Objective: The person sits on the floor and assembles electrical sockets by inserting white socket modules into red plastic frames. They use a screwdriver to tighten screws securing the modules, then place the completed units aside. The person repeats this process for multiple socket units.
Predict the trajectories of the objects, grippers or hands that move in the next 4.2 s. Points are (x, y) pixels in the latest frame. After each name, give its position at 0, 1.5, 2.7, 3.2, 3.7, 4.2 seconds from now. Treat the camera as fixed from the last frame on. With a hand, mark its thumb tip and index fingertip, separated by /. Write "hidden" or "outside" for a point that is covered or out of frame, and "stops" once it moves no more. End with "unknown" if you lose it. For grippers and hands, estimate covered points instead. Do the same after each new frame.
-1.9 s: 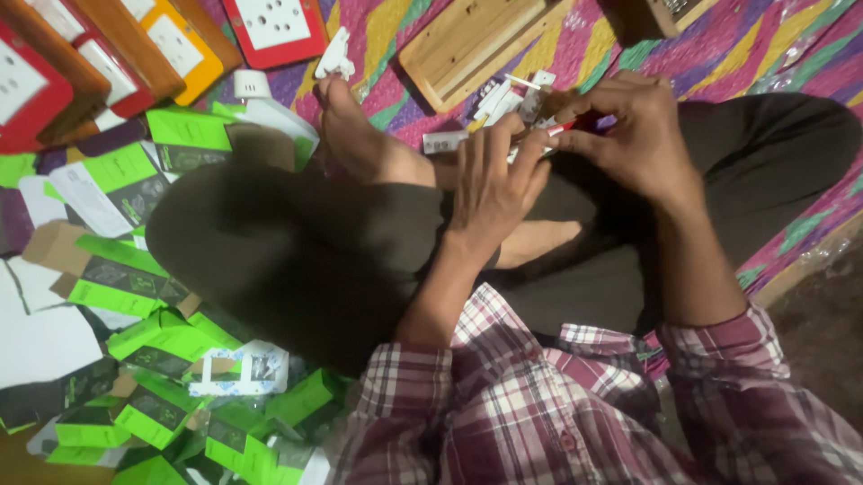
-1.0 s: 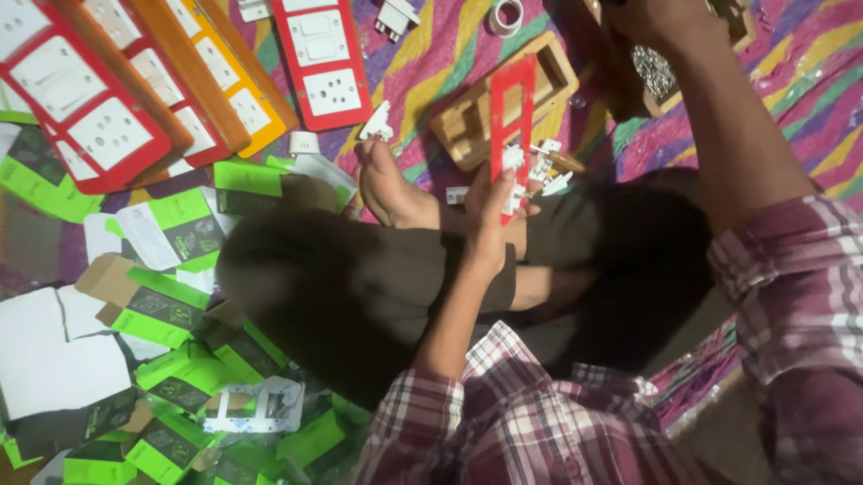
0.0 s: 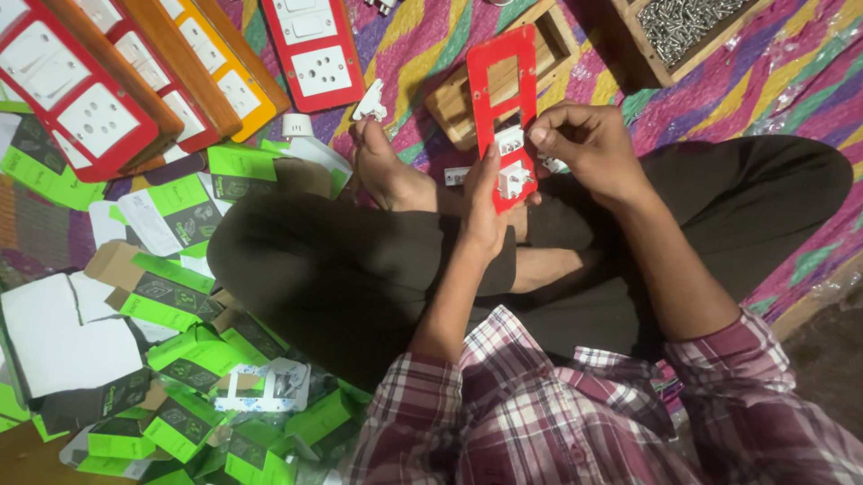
left hand: (488, 146)/(523, 143) (475, 141)/(523, 139) (473, 142)/(524, 141) (469, 142)/(523, 141) (472, 143)/(524, 143) (477, 143)/(526, 145)

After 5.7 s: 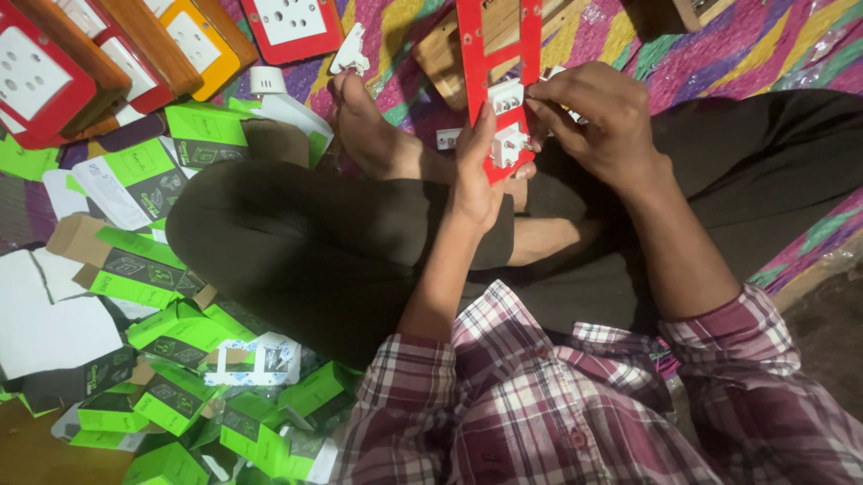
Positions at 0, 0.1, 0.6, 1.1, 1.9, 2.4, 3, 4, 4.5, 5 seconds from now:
red plastic socket frame: (502, 75) (504, 74) (493, 75) (491, 72) (554, 89) (538, 84) (537, 81) (551, 65) (537, 64) (531, 76)
left hand: (481, 104)/(521, 98) (483, 105)/(521, 99) (468, 101)/(517, 95) (460, 102)/(521, 96) (526, 147)/(529, 93) (523, 139)/(516, 91) (525, 150)/(515, 91) (527, 123)/(522, 95) (519, 121)/(508, 80) (538, 147)/(492, 71)
right hand: (533, 100)/(540, 91) (532, 100)/(538, 90) (567, 120)/(542, 86) (594, 107)/(524, 84) unknown

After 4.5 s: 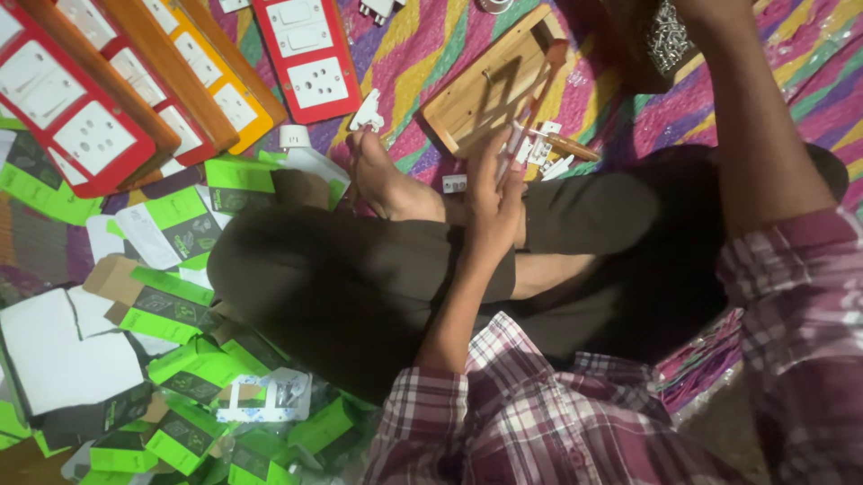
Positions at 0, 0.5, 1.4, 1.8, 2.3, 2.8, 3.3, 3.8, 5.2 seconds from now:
red plastic socket frame: (530, 115) (526, 125) (525, 126) (523, 126) (529, 125) (529, 107) (529, 107) (534, 111) (556, 131)
left hand: (516, 164)/(505, 129) (535, 187)/(490, 122) (527, 181)/(498, 131) (524, 180)/(501, 133) (525, 183)/(508, 132) (533, 168)/(516, 130) (526, 171)/(505, 140) (521, 173)/(509, 142) (527, 174)/(526, 143)

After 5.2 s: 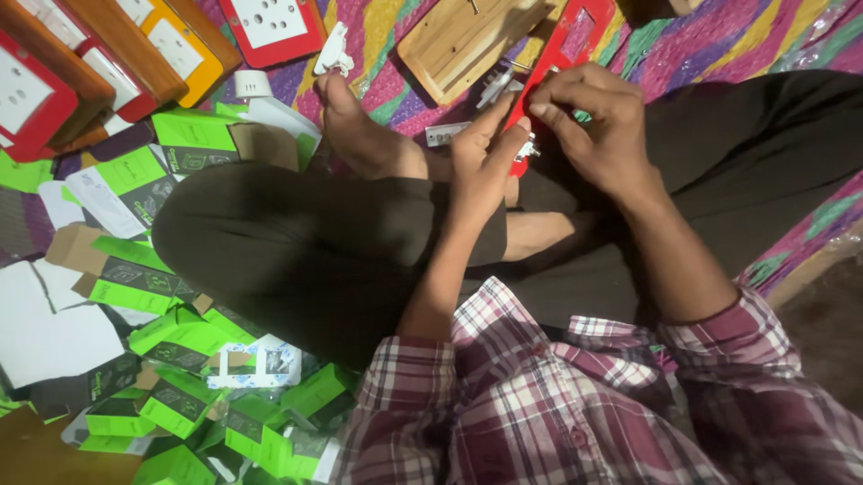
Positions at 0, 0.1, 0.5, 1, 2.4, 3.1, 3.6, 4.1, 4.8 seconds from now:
red plastic socket frame: (556, 74) (556, 74) (556, 73) (551, 75) (516, 70) (526, 61) (527, 57) (536, 59) (523, 59)
left hand: (524, 125)/(523, 89) (526, 125)/(524, 89) (530, 126)/(528, 89) (529, 126)/(529, 92) (501, 119)/(496, 85) (512, 119)/(502, 86) (511, 122)/(508, 90) (516, 120)/(516, 85) (510, 119)/(507, 82)
right hand: (538, 107)/(538, 98) (540, 101)/(541, 96) (543, 103)/(545, 93) (551, 91)/(554, 78) unknown

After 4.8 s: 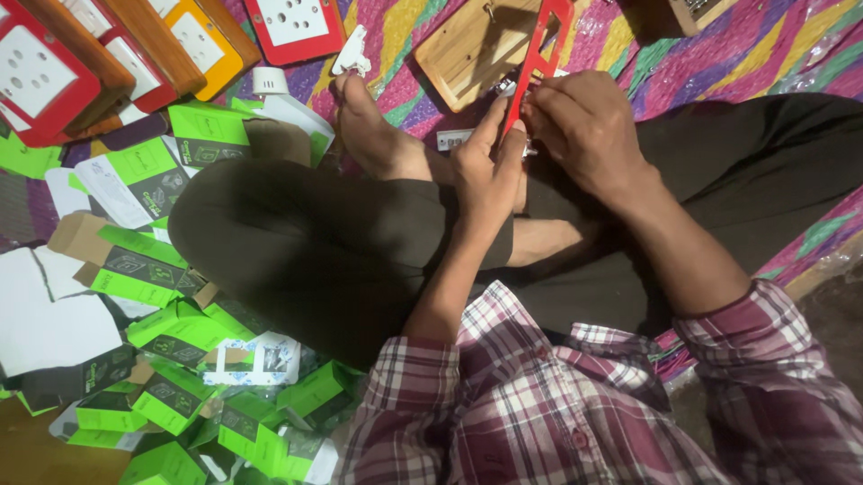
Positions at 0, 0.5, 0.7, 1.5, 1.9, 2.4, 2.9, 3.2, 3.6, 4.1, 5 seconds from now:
red plastic socket frame: (533, 70) (535, 72) (537, 73) (537, 75) (537, 76) (536, 78) (535, 79) (541, 84) (544, 83) (550, 82) (520, 105)
left hand: (517, 128)/(516, 92) (523, 124)/(521, 92) (521, 125)/(524, 97) (522, 125)/(525, 96) (523, 126)/(522, 94) (524, 127)/(524, 95) (523, 129)/(521, 96) (526, 130)/(522, 97) (530, 131)/(535, 101) (531, 131)/(532, 99) (516, 150)/(515, 114)
right hand: (529, 114)/(537, 97) (536, 100)/(544, 92) (540, 98)/(545, 94) (535, 111)/(540, 98) (537, 112)/(539, 99) (536, 110)/(541, 100) (537, 98)/(546, 99) (554, 91)/(555, 82) (554, 98)/(560, 84) (551, 96)/(557, 82) (527, 112)/(534, 91)

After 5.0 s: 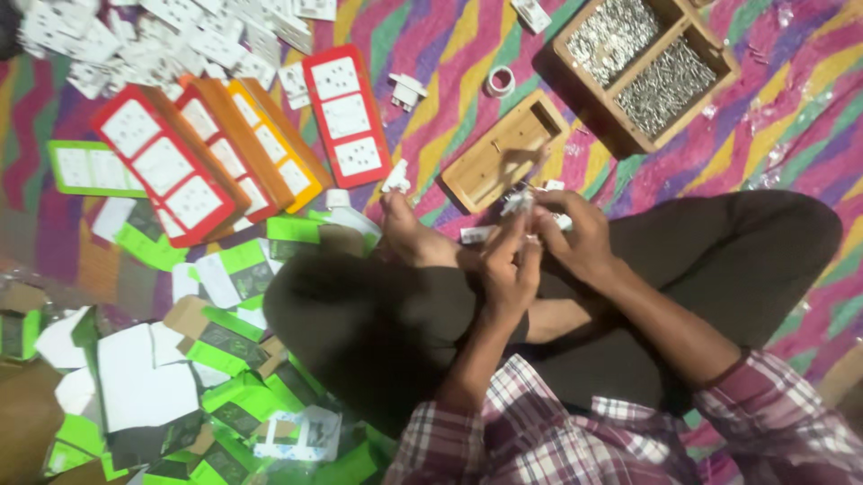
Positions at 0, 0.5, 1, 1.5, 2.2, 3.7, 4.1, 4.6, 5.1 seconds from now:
red plastic socket frame: (531, 202) (553, 199) (491, 190) (510, 181) (523, 181) (562, 198) (553, 186) (563, 204) (566, 202)
white switch module: hidden hidden hidden hidden (591, 153) (571, 200) (548, 206) (557, 212) (561, 210)
left hand: (531, 238)/(527, 209) (545, 258)/(543, 200) (530, 238)/(480, 185) (521, 223)/(470, 181) (528, 234)/(490, 177) (553, 248)/(543, 189) (544, 238)/(532, 189) (569, 254)/(534, 193) (568, 249)/(539, 201)
right hand: (539, 207)/(542, 191) (646, 84)/(649, 65) (662, 78)/(665, 71) (565, 194)/(557, 188) (604, 166)/(613, 150) (586, 176)/(602, 190) (563, 207)/(575, 219) (625, 159)/(613, 150) (587, 188)/(584, 177)

